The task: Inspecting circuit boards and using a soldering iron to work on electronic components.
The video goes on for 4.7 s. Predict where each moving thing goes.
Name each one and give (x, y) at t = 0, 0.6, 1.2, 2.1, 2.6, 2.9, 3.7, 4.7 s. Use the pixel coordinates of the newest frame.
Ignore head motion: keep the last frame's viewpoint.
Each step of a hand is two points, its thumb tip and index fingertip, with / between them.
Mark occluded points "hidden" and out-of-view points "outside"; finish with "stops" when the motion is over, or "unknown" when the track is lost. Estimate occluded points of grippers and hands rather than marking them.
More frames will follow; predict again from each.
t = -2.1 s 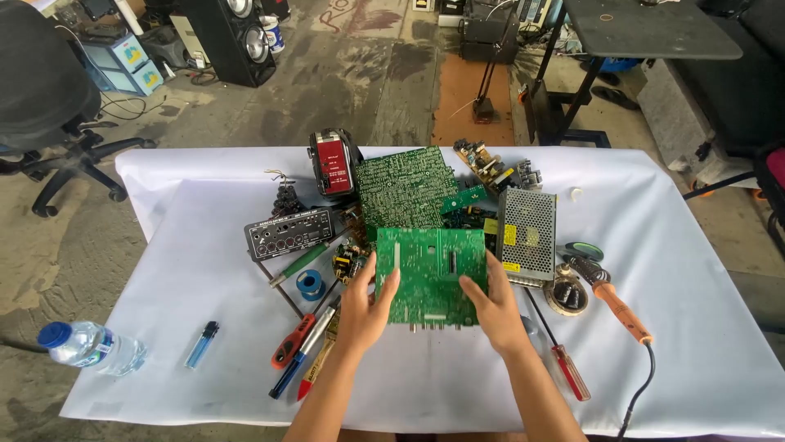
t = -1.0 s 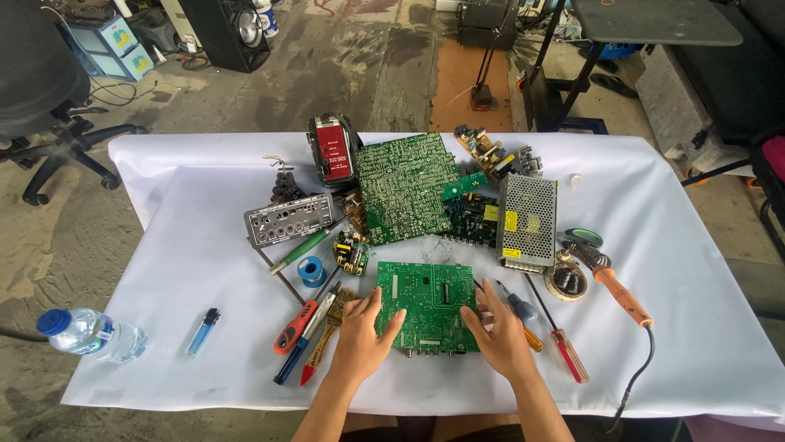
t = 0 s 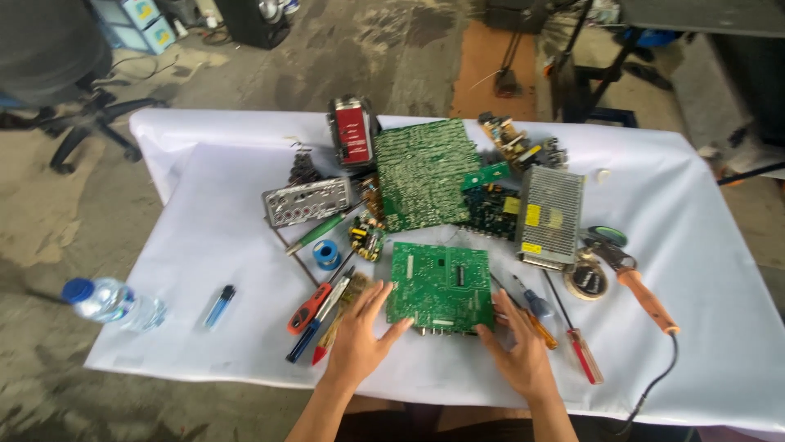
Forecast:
blue solder wire spool: (326, 254) (326, 250) (425, 344) (436, 341) (449, 344) (454, 349) (442, 341) (413, 233)
left hand: (408, 322)/(392, 283) (335, 258)/(323, 239) (429, 344)/(429, 316) (448, 348)/(447, 333) (453, 358)/(448, 348) (456, 364)/(444, 345) (446, 346)/(439, 329) (423, 241)/(417, 227)
right hand: (480, 331)/(501, 288) (487, 329)/(502, 294) (493, 327)/(505, 299) (465, 334)/(462, 334) (483, 336)/(482, 335) (484, 338)/(482, 335) (467, 336)/(467, 337) (479, 326)/(476, 331)

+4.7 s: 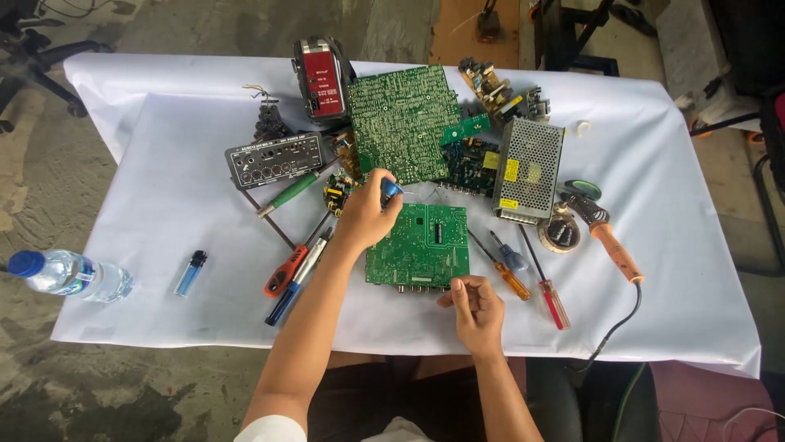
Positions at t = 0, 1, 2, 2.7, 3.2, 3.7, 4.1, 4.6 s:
blue solder wire spool: (389, 192) (398, 210) (399, 210) (398, 209) (389, 204) stops
orange-handled soldering iron: (607, 241) (607, 241) (607, 241) (607, 241) (607, 241) (603, 239) (641, 275) (544, 202)
left hand: (400, 200)/(394, 186) (409, 212)/(406, 196) (409, 214)/(407, 193) (408, 213)/(407, 193) stops
right hand: (455, 282)/(452, 287) (547, 343)/(528, 341) (456, 340)/(450, 368) (466, 365)/(476, 397) (562, 280)/(577, 279) (605, 242)/(608, 228) (647, 282)/(644, 266) (575, 211)/(532, 206)

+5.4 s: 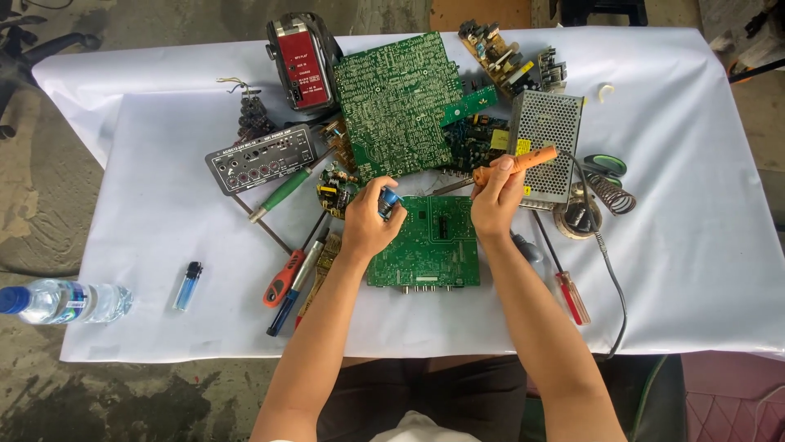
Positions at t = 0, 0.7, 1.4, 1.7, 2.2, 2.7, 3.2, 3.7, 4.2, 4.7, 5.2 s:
right hand: (510, 164)/(491, 166) (502, 165)/(485, 171) stops

